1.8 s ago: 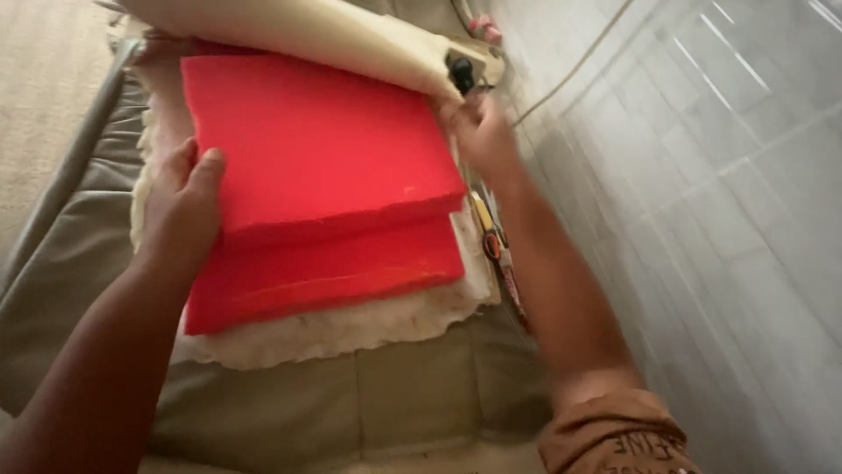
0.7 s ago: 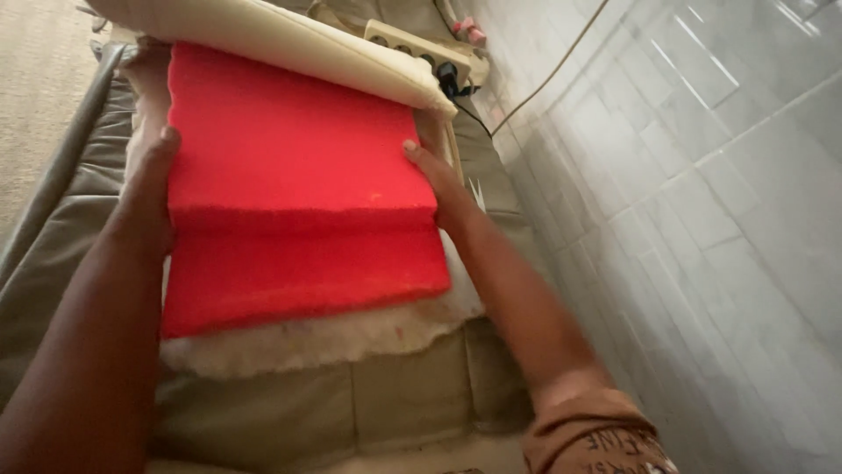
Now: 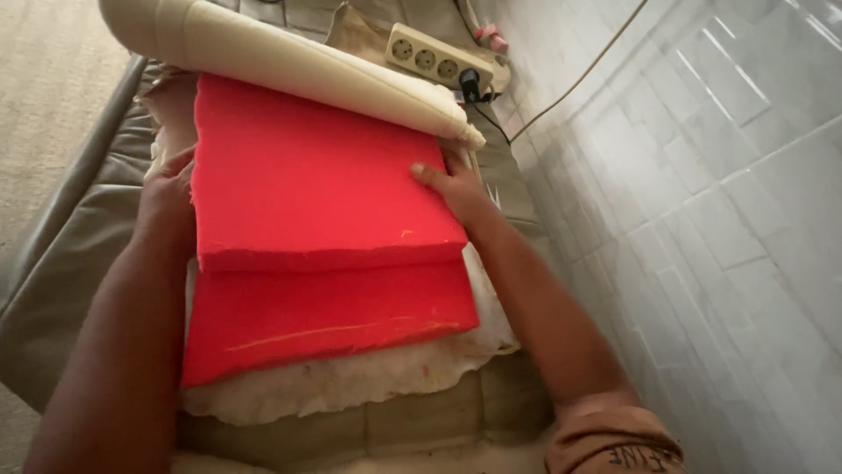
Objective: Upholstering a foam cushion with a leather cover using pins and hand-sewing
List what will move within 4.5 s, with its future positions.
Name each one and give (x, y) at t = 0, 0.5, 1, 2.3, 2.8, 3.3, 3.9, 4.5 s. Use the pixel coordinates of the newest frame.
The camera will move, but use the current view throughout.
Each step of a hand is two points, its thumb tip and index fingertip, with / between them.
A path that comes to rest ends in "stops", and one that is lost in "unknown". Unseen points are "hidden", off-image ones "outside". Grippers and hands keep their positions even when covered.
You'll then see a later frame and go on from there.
thick red foam block: (322, 178) (324, 176) (335, 149) (329, 170) (324, 185) (330, 167) (340, 177) (335, 186)
tan leather cushion cover: (296, 66) (296, 66) (296, 66) (296, 66) (296, 66) (305, 31) (315, 51) (315, 69)
left hand: (213, 156)/(215, 145) (229, 171)/(221, 151) (217, 169)/(212, 149) (216, 167)/(209, 159) (217, 169)/(212, 165) (249, 185)/(239, 138) (242, 182)/(255, 149) (232, 193)/(232, 152)
right hand: (421, 160)/(422, 135) (437, 163)/(436, 142) (436, 142)/(443, 125) (387, 228)/(368, 190) (370, 264)/(364, 229) (479, 71)/(477, 66) (471, 94)/(488, 56) (434, 184)/(446, 160)

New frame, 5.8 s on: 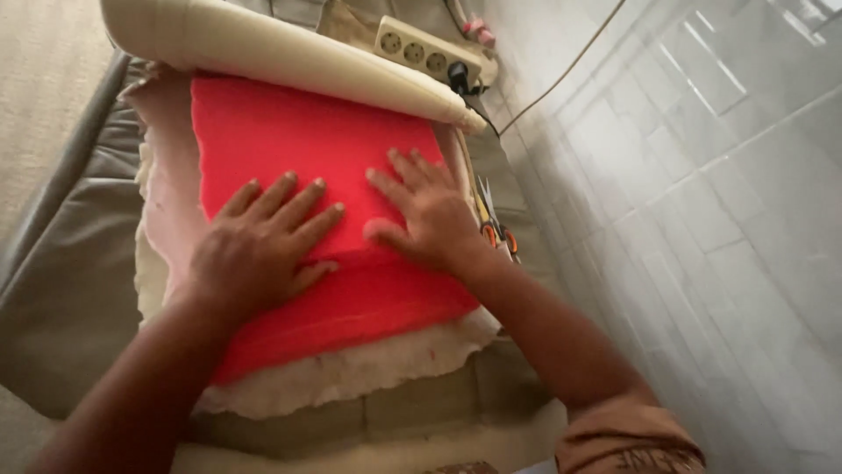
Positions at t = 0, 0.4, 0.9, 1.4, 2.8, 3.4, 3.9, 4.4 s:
white fabric lining: (342, 371) (342, 371) (336, 370) (343, 383) (270, 383) (245, 392) (256, 387) (226, 398)
left hand: (337, 264)/(337, 213) (335, 256)/(330, 203) (337, 310)/(367, 294) (353, 347)/(371, 323) (394, 317)/(382, 329) (395, 319)/(381, 330) (395, 321)/(385, 328) (365, 360)/(361, 336)
right hand: (369, 241)/(370, 180) (366, 315)/(374, 264) (376, 362)/(374, 357) (378, 368)/(383, 367) (409, 316)/(409, 309) (417, 335)/(423, 308) (418, 324)/(423, 308) (419, 311)/(421, 310)

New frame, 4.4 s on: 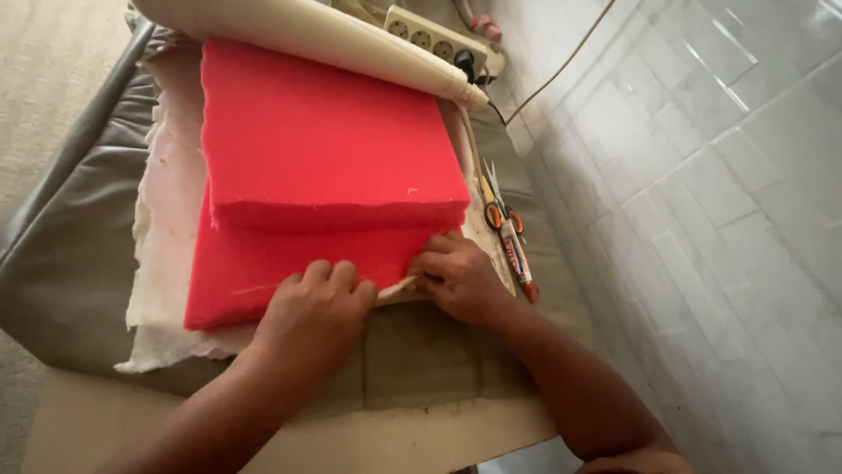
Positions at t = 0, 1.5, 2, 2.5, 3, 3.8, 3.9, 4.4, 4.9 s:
white fabric lining: (210, 345) (167, 248) (167, 249) (163, 231) (166, 230) (162, 255) (161, 254) (156, 267) (159, 273)
left hand: (357, 326)/(354, 299) (293, 334)/(284, 291) (289, 294)/(289, 298) (291, 299)/(269, 281) (259, 306)/(258, 297) (311, 276)/(298, 278) (310, 275)/(297, 279) (368, 284)/(356, 282) (375, 279)/(359, 276)
right hand: (413, 277)/(415, 275) (326, 279)/(339, 278) (325, 288)/(336, 275) (322, 271)/(336, 270) (318, 279)/(333, 271) (347, 297)/(344, 257) (367, 306)/(362, 259) (373, 273)/(374, 265) (396, 272)/(403, 264)

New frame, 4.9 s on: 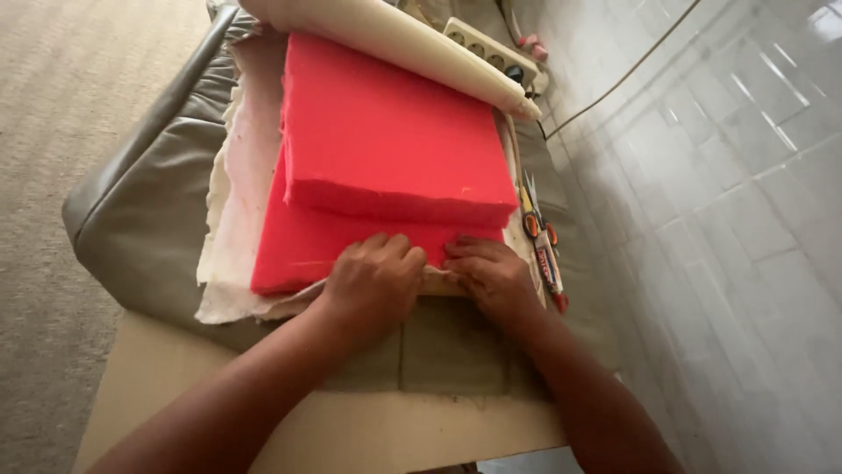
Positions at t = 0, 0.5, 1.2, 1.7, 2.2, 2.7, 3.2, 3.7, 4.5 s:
thin cream fabric scrap: hidden hidden hidden hidden (536, 270) (548, 272) (528, 287) (563, 248) (585, 274)
left hand: (422, 274)/(409, 269) (435, 263)/(418, 264) (441, 272)/(423, 264) (362, 269)/(349, 269) (452, 299)/(445, 259) (448, 337)/(483, 280) (446, 339)/(482, 282) (451, 341)/(486, 274) (461, 347)/(475, 281)
right hand: (443, 270)/(449, 263) (477, 299)/(480, 255) (448, 266)/(464, 263) (453, 272)/(463, 263) (525, 221)/(523, 234) (533, 252)/(549, 245) (504, 306)/(510, 292) (551, 252)/(563, 252) (499, 267)/(516, 243)

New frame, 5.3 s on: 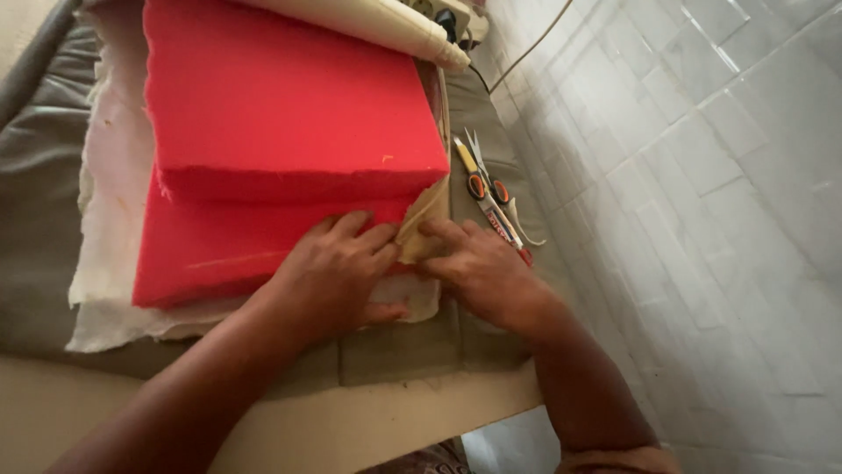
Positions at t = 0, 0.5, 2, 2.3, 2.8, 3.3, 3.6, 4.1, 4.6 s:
tan leather cushion cover: (329, 16) (332, 15) (352, 24) (331, 15) (378, 31) (342, 21) (351, 33) (333, 20) outside
white fabric lining: (113, 237) (113, 236) (112, 242) (113, 242) (117, 246) (113, 245) (116, 233) (138, 206) (118, 332)
left hand: (399, 313)/(389, 254) (402, 254)/(386, 254) (350, 315)/(335, 278) (327, 260)/(316, 262) (334, 230)/(320, 235) (321, 209)/(312, 215) (156, 313)/(121, 293) (150, 297)/(134, 308) (353, 268)/(369, 235)
right hand: (434, 285)/(431, 277) (428, 246)/(434, 239) (407, 247)/(396, 241) (391, 258)/(394, 242) (357, 233)/(391, 230) (310, 268)/(328, 246) (310, 264)/(329, 253) (316, 269)/(331, 254) (418, 227)/(421, 232)

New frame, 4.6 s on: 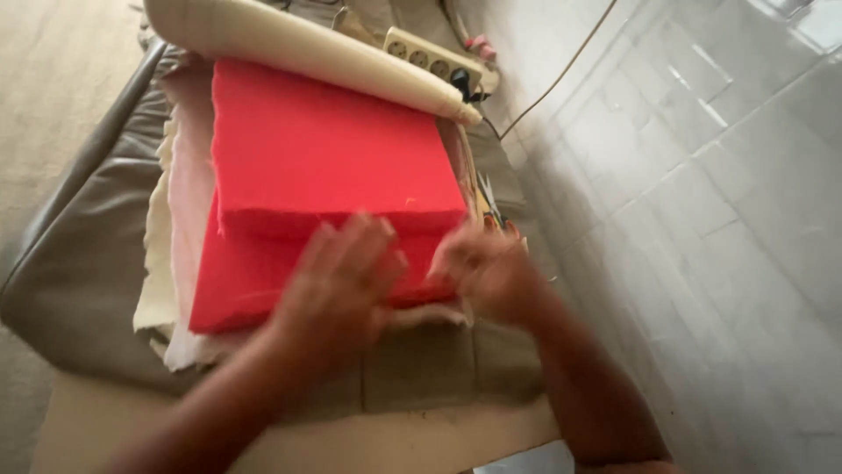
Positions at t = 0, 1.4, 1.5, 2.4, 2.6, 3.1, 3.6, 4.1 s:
red foam slab with yellow line: (276, 273) (276, 273) (276, 273) (276, 273) (276, 273) (276, 273) (276, 273) (299, 333)
tan leather cushion cover: (316, 55) (375, 93) (362, 102) (315, 180) (309, 176) (314, 183) (314, 182) (285, 184)
white fabric lining: (188, 250) (188, 250) (188, 250) (188, 250) (188, 250) (188, 250) (188, 250) (292, 358)
left hand: (378, 297)/(393, 267) (393, 333)/(399, 320) (383, 317)/(388, 301) (352, 304)/(345, 302) (345, 304)/(342, 304) (366, 302)/(362, 288) (358, 296)/(360, 287) (258, 283)/(249, 281)
right hand: (437, 261)/(440, 265) (497, 211)/(494, 192) (499, 237)/(489, 227) (383, 322)/(379, 316) (377, 308)/(372, 305) (388, 293)/(392, 279) (458, 234)/(477, 211) (406, 310)/(405, 305)

